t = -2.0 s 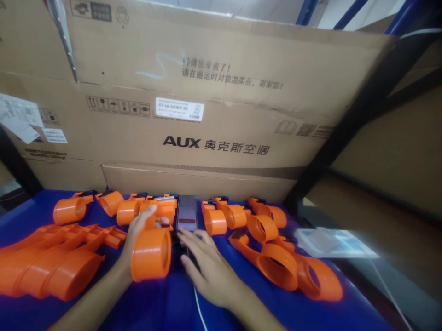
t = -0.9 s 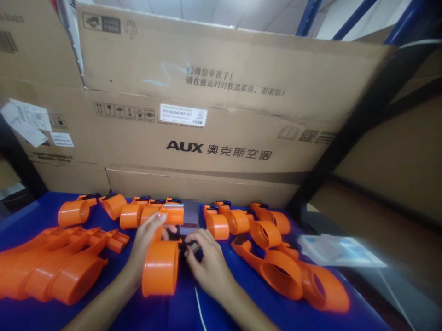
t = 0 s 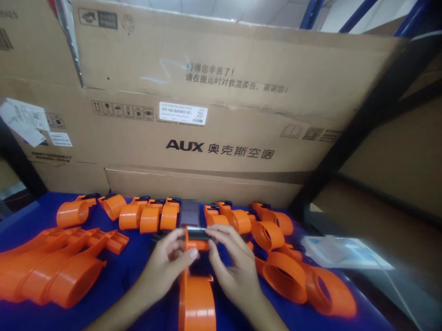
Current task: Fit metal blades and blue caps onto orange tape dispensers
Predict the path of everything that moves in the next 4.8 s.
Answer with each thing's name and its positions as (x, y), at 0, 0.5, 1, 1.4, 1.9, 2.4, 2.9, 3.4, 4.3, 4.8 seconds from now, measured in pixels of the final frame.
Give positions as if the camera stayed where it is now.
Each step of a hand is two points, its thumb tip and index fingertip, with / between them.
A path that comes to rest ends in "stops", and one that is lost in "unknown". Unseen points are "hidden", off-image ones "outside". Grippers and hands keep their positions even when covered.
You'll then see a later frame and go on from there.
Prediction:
orange tape dispenser: (195, 286) (185, 282) (183, 286) (183, 287) (182, 288) (181, 287) (180, 284) (180, 287) (182, 287) (186, 290)
shiny metal plate: (198, 234) (187, 227) (186, 230) (188, 231) (189, 232) (188, 233) (186, 229) (186, 230) (189, 234) (192, 238)
small blue cap: hidden hidden hidden hidden hidden (215, 267) (217, 264) (217, 274) (220, 241) (220, 244)
left hand: (197, 249)/(194, 233) (187, 240)/(189, 234) (189, 239)/(189, 236) (192, 239)/(190, 234) (191, 239)/(191, 235) (191, 240)/(190, 234) (189, 238)/(186, 233) (190, 238)/(187, 234) (192, 239)/(191, 234) (195, 244)/(194, 238)
right hand: (212, 241)/(204, 233) (221, 244)/(222, 254) (218, 263)/(219, 253) (212, 266)/(206, 247) (212, 269)/(203, 244) (215, 272)/(209, 263) (219, 265)/(211, 263) (217, 290)/(213, 268) (225, 234)/(219, 229) (218, 243)/(215, 234)

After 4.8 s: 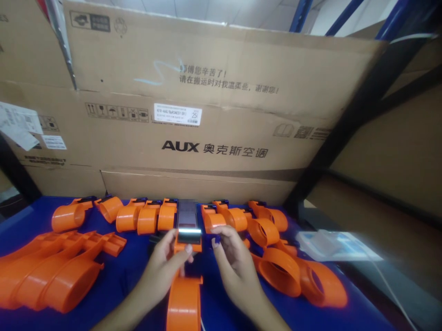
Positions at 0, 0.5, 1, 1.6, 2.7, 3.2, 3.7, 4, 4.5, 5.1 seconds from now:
orange tape dispenser: (184, 288) (186, 288) (187, 289) (186, 290) (178, 302) (162, 269) (174, 286) (181, 296) (190, 292) (200, 276)
small blue cap: (216, 242) (205, 251) (203, 251) (201, 250) (196, 252) (155, 219) (175, 234) (186, 243) (185, 242) (183, 238)
translucent blue cover: hidden hidden hidden hidden hidden (196, 278) (196, 285) (215, 259) (211, 254) (202, 238)
left hand: (192, 242)/(192, 237) (192, 242)/(192, 236) (193, 244)/(191, 239) (193, 244)/(193, 237) (192, 245)/(195, 235) (158, 213)/(168, 223) unknown
right hand: (214, 240)/(211, 231) (208, 250)/(213, 263) (208, 253)/(211, 262) (205, 256)/(209, 258) (204, 243)/(205, 243) (191, 283)/(183, 271) (198, 265)/(196, 264) (213, 236)/(215, 242) (215, 235)/(213, 232) (208, 244)/(203, 227)

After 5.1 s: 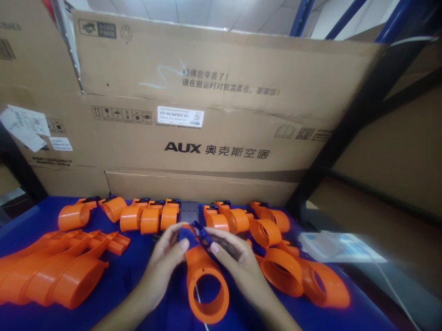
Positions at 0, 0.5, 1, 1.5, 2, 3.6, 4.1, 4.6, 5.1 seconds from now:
orange tape dispenser: (203, 275) (205, 260) (201, 258) (194, 241) (193, 241) (206, 266) (249, 265) (252, 275) (264, 277)
small blue cap: (186, 238) (185, 239) (180, 248) hidden hidden hidden hidden hidden hidden
translucent blue cover: (205, 238) (206, 237) (207, 242) (204, 250) (203, 250) (194, 243) (235, 250) (232, 244) (233, 243)
left hand: (187, 237)/(187, 225) (191, 239)/(187, 222) (187, 250)/(179, 220) (188, 242)/(181, 224) (187, 242)/(179, 226) (184, 232)/(187, 248) (197, 246)/(202, 244) (182, 272)/(190, 260) unknown
right hand: (211, 244)/(205, 228) (211, 247)/(208, 230) (207, 255)/(207, 226) (203, 263)/(204, 232) (202, 265)/(202, 231) (210, 311)/(211, 241) (249, 261)/(247, 252) (247, 258)/(259, 258) (246, 243)/(252, 250)

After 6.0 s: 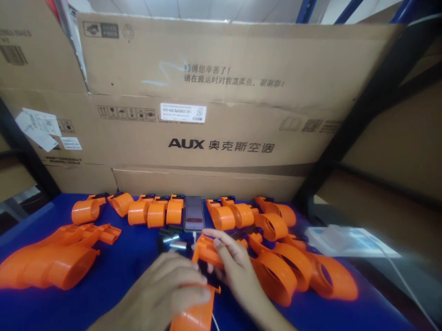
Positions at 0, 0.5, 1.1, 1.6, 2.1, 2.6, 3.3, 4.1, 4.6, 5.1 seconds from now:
orange tape dispenser: (197, 292) (187, 273) (181, 260) (184, 252) (185, 255) (186, 268) (190, 274) (188, 274) hidden hidden
serrated metal blade: hidden hidden hidden hidden (213, 233) (214, 230) (209, 232) (192, 224) hidden hidden
shiny metal plate: hidden hidden hidden hidden hidden hidden hidden hidden (178, 242) (182, 252)
left hand: (189, 315)/(206, 280) (196, 232)/(200, 234) (184, 231)/(190, 233) (183, 230)/(190, 231) (184, 232)/(191, 230) (186, 238)/(190, 231) (190, 243)/(195, 233) (190, 234)/(194, 227) unknown
right hand: (212, 236)/(202, 232) (216, 235)/(204, 233) (210, 256)/(195, 241) (210, 252)/(199, 248) (217, 230)/(216, 238) (218, 227)/(216, 241) (213, 233)/(209, 243) (208, 240)/(198, 231) (191, 275)/(181, 255) (187, 270)/(177, 267)

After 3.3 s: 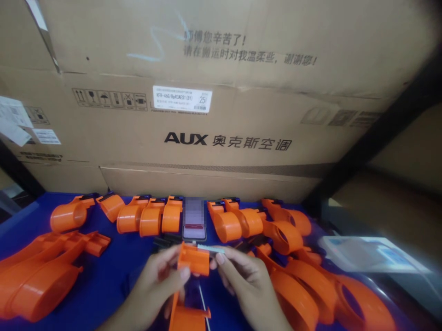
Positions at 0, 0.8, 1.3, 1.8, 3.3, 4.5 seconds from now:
orange tape dispenser: (188, 295) (185, 300) hidden hidden (155, 300) (171, 305)
serrated metal blade: (211, 249) (191, 239) hidden hidden hidden hidden
shiny metal plate: hidden hidden (173, 259) (179, 270) (174, 232) (180, 245)
left hand: (188, 264)/(194, 246) (188, 255)/(193, 241) unknown
right hand: (216, 253)/(211, 262) (209, 262)/(198, 249) (188, 302)/(177, 276) (184, 294)/(173, 291) (200, 271)/(195, 258) (207, 255)/(216, 256)

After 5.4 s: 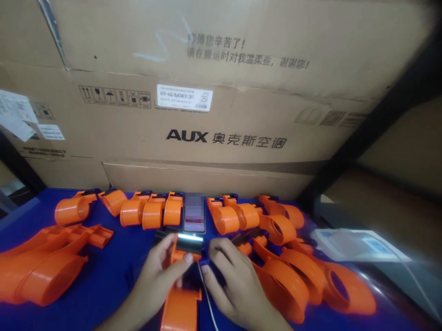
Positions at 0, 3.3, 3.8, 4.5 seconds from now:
orange tape dispenser: (181, 294) hidden (174, 302) (197, 289)
small blue cap: (205, 260) hidden (170, 244) (174, 251)
translucent blue cover: hidden (210, 282) (211, 278) (212, 253)
right hand: (209, 264)/(203, 260) (211, 268)/(213, 280) (213, 250)/(208, 255) (218, 266)/(216, 248)

